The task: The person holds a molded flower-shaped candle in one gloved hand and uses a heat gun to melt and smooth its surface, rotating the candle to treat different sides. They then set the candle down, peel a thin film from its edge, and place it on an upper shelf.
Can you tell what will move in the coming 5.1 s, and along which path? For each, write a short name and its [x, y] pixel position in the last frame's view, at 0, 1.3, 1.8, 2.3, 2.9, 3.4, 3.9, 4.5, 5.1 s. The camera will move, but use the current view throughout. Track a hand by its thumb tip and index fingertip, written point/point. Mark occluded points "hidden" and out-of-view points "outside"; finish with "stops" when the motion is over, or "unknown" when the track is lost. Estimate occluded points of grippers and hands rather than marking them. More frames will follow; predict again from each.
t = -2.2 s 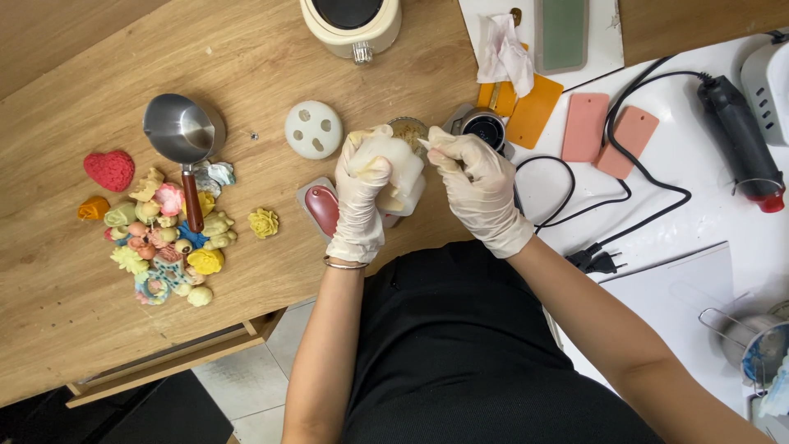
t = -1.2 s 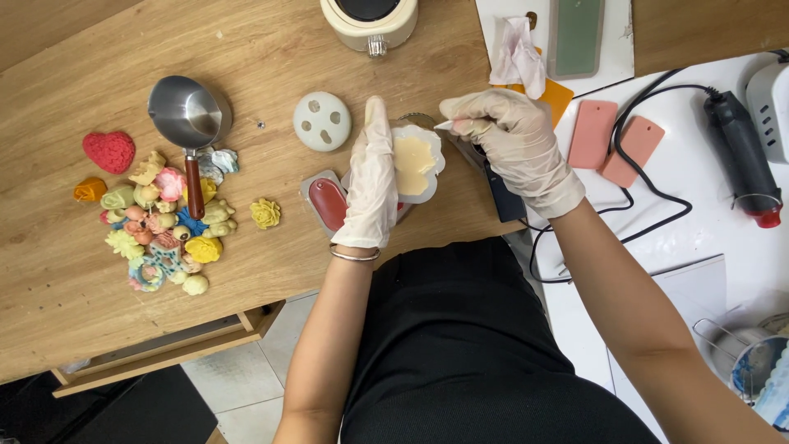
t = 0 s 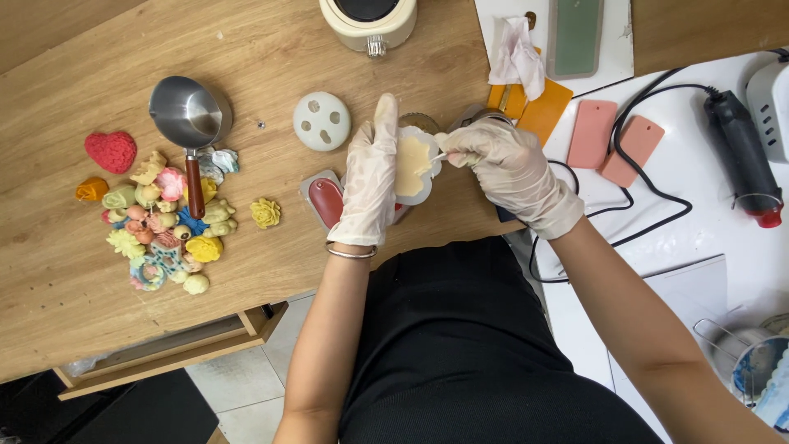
white silicone mold with cream wax: [412, 165] [406, 144] [398, 135] [363, 139] [284, 254] [288, 267] [274, 272] [253, 280] [253, 280]
small white pointed scraper piece: [441, 157] [440, 156] [434, 158] [435, 163] [408, 223] hidden hidden hidden hidden
gray mold with red oval wax tag: [324, 200] [324, 200] [324, 200] [324, 200] [324, 200] [324, 200] [324, 200] [318, 207] [289, 203]
gray mold with red hexagonal wax tag: [399, 211] [399, 211] [399, 211] [399, 211] [399, 211] [399, 211] [399, 211] [384, 184] [381, 182]
left hand: [389, 101]/[383, 122] [364, 87]/[386, 115] [352, 85]/[375, 107] [302, 105]/[365, 101] [232, 227]/[291, 219] [262, 243]/[270, 252] [280, 228]/[273, 215] [304, 175]/[301, 171] [282, 175]/[273, 170]
right hand: [461, 156]/[444, 143] [448, 157]/[450, 147] [451, 153]/[443, 145] [442, 171]/[442, 155] [421, 216]/[422, 207] [421, 209]/[423, 192] [397, 196]/[397, 169] [396, 190]/[402, 180] [395, 189]/[400, 180]

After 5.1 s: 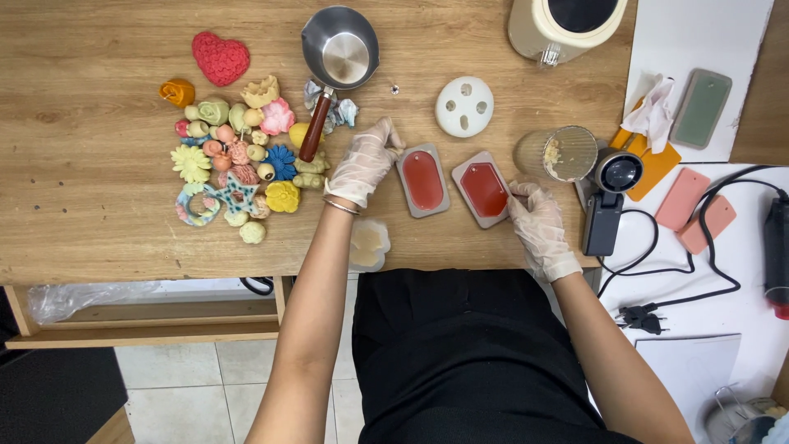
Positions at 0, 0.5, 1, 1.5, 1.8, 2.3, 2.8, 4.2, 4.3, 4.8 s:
white silicone mold with cream wax: [367, 244] [367, 244] [367, 244] [367, 244] [367, 244] [367, 244] [393, 259] [688, 172] [687, 173] [684, 165]
gray mold with red oval wax tag: [423, 180] [387, 143] stops
gray mold with red hexagonal wax tag: [483, 189] [483, 190] [485, 188] [478, 191] [449, 199] [446, 208] stops
left hand: [401, 151]/[396, 143] [353, 117]/[355, 116] [421, 145]/[421, 129] [446, 167]/[454, 161] [427, 168]/[431, 162] [383, 241]/[371, 216] [421, 273]/[380, 233] [695, 125]/[669, 145] [693, 124]/[671, 144] [660, 120]/[646, 143]
right hand: [507, 199]/[509, 191] [508, 198]/[510, 191] [514, 204]/[508, 177] [501, 204]/[493, 178] [473, 211]/[465, 188] [477, 228]/[470, 211] [498, 265]/[495, 242] [714, 138]/[682, 145] [715, 136]/[680, 142] [748, 128]/[692, 132]

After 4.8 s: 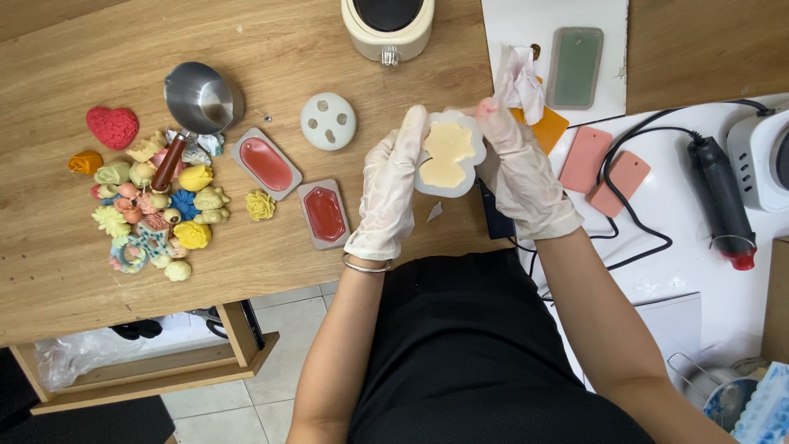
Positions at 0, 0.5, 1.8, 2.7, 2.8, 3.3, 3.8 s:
white silicone mold with cream wax: [448, 154] [453, 176] [451, 145] [453, 137] [454, 142] [462, 144] [424, 169]
left hand: [416, 117]/[433, 135] [444, 118]/[445, 147] [434, 148]/[441, 140] [457, 181]/[430, 113] [455, 184]/[429, 115] [455, 191]/[433, 122] [435, 192]/[426, 156]
right hand: [486, 110]/[461, 119] [472, 147]/[458, 135] [486, 148]/[474, 124] [479, 159]/[474, 127] [468, 174]/[470, 128] [470, 188]/[472, 128] [449, 203]/[450, 149]

